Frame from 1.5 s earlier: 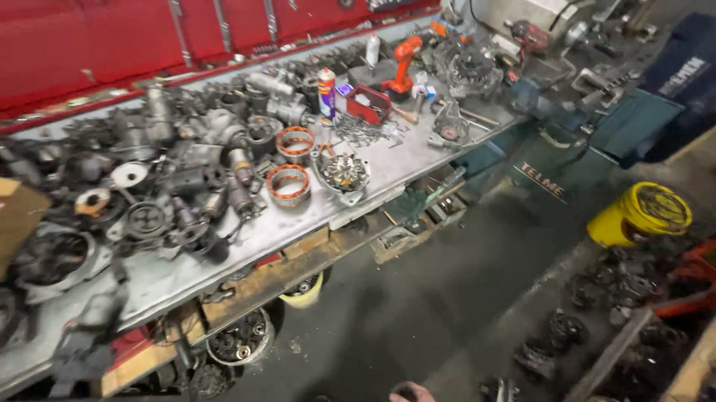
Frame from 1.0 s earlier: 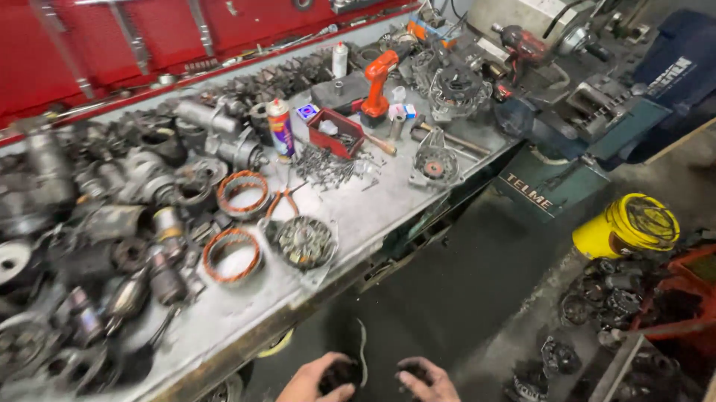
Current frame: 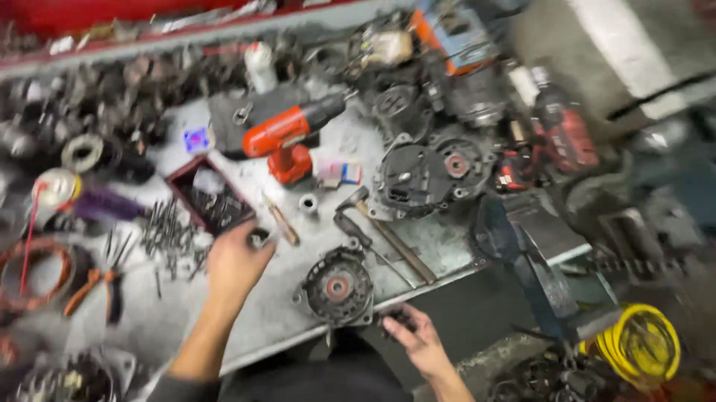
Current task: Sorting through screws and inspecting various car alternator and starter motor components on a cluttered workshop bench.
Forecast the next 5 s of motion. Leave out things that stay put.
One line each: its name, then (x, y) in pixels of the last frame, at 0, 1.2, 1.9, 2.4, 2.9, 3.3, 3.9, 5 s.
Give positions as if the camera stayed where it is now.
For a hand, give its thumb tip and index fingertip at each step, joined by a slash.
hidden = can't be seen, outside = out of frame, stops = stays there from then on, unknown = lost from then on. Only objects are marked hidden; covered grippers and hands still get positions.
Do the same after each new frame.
bunch of loose dark screws: (173, 237) (208, 246) (199, 251) (194, 269) (194, 269) (194, 269) (194, 269) (168, 270)
left hand: (274, 249)/(264, 238) (197, 227)/(163, 207) (206, 241)/(172, 212) (178, 256)/(176, 245) (133, 261)/(129, 245) (204, 187)/(196, 156) (163, 226)/(143, 218) (194, 292)/(151, 247)
right hand: (386, 327)/(383, 322) (344, 312)/(341, 306) (336, 308)/(333, 303) (342, 311)/(338, 298) (327, 306)/(323, 296) (370, 270)/(370, 263) (323, 308)/(320, 303) (183, 246)/(179, 221)

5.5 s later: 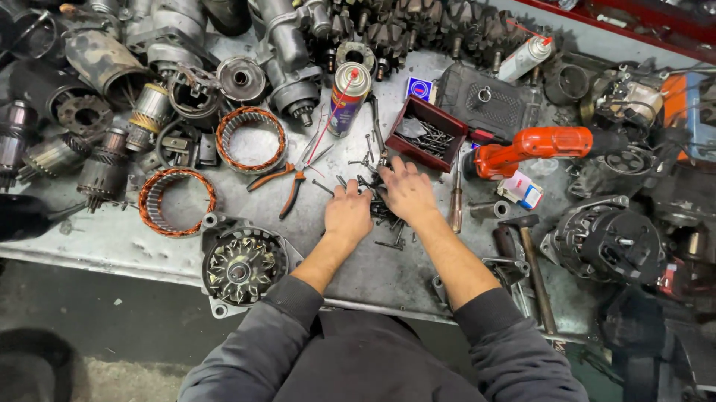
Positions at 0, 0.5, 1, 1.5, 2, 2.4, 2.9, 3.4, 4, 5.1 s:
bunch of loose dark screws: (378, 204) (380, 201) (390, 205) (386, 211) (399, 217) (399, 217) (399, 217) (395, 219) (390, 215) (368, 217)
left hand: (363, 215)/(366, 200) (370, 224)/(363, 191) (395, 227)/(393, 181) (390, 204)/(392, 197) (430, 150)/(440, 134) (427, 135)/(435, 133) (416, 168)/(407, 138) (376, 199)/(338, 172) (373, 143)/(371, 135) (339, 180)/(342, 167)
right hand: (384, 195)/(383, 172) (384, 210)/(391, 178) (425, 267)/(437, 237) (451, 295)/(460, 272) (451, 299)/(457, 275) (451, 313)/(456, 291) (433, 279)/(439, 254) (427, 297)/(431, 269) (433, 308)/(436, 285) (368, 174)/(370, 153)

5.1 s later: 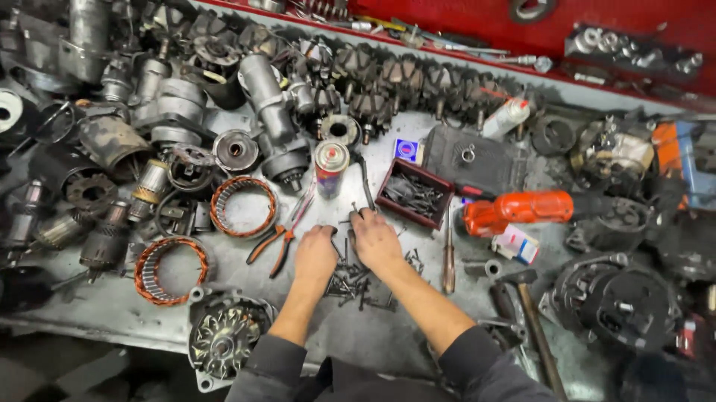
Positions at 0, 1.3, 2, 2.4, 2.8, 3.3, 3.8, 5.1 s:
bunch of loose dark screws: (356, 279) (350, 279) (354, 280) (351, 279) (358, 284) (381, 280) stops
left hand: (327, 242)/(330, 228) (328, 229)/(319, 230) (328, 247)/(316, 249) (328, 264)/(314, 266) (316, 267)/(309, 268) (373, 240)/(368, 246) (378, 202)/(363, 202) (382, 222)/(376, 214)
right hand: (354, 236)/(356, 216) (355, 234)/(356, 225) (361, 237)/(369, 224) (335, 255)/(349, 246) (340, 257)/(352, 247) (416, 269)/(431, 256) outside/(464, 383) outside/(453, 381)

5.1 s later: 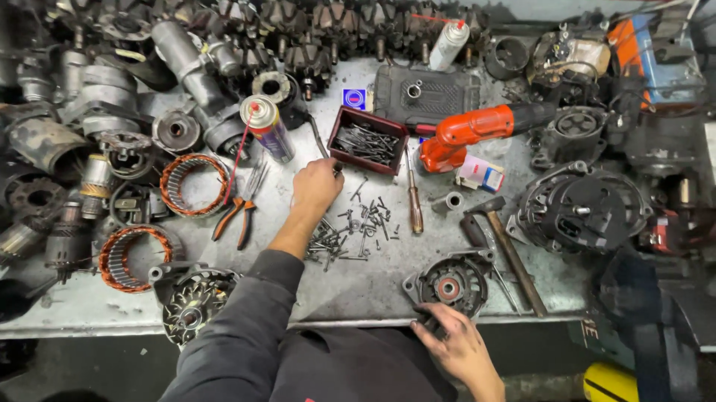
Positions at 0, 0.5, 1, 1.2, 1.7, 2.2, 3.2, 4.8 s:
bunch of loose dark screws: (352, 229) (352, 229) (352, 229) (352, 229) (336, 234) (337, 234) (340, 232) (350, 227)
left hand: (337, 173)/(331, 166) (341, 175)/(334, 173) (344, 137)/(333, 127) (319, 168)/(311, 158) (311, 198)/(315, 193) (314, 198)/(315, 193) (331, 164)/(325, 151) (323, 197)/(316, 194)
right hand: (417, 330)/(421, 309) (412, 332)/(419, 311) (402, 331)/(408, 309) (378, 305)/(382, 284) (337, 193)/(339, 183) (335, 195)/(333, 184) (369, 207)/(373, 190) (362, 195)/(364, 194)

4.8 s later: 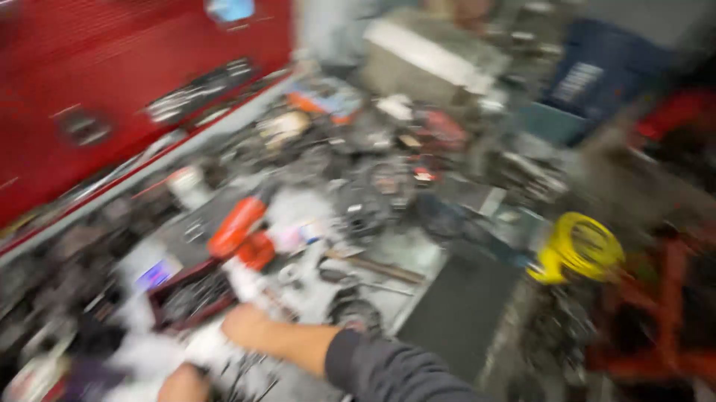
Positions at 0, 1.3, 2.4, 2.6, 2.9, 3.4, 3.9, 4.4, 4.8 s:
bunch of loose dark screws: (241, 377) (241, 377) (225, 397) (233, 393) (238, 387) (238, 391) (231, 396) outside outside
left hand: (202, 380)/(195, 385) (189, 391)/(164, 387) outside outside/(205, 397) outside outside/(209, 396) (176, 321)/(159, 298) outside outside
right hand: (235, 340)/(238, 338) (301, 396)/(295, 368) outside/(276, 394) outside outside outside outside/(345, 391) outside/(257, 374) (241, 395)/(230, 373)

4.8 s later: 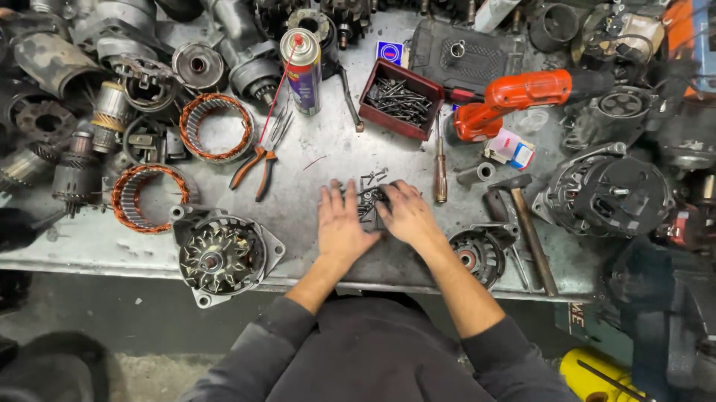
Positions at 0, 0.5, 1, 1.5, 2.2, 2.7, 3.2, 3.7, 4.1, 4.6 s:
bunch of loose dark screws: (368, 202) (384, 202) (382, 208) (381, 205) (364, 206) (367, 208) (376, 213) (383, 217) stops
left hand: (380, 230)/(346, 180) (377, 201)/(383, 189) (378, 177)/(382, 175) (395, 121)/(408, 75) (369, 268)/(344, 203) (352, 208)/(360, 192) (355, 199)/(361, 196) (377, 157)/(379, 147) (399, 100)/(393, 73) (340, 201)/(336, 188)
right hand: (381, 206)/(388, 184) (434, 263)/(439, 244) (444, 262)/(449, 249) (426, 261)/(431, 247) (372, 222)/(369, 194) (375, 217)/(372, 197) (401, 157)/(404, 144) (413, 163)/(423, 142) (414, 209)/(422, 196) (376, 147)/(383, 137)

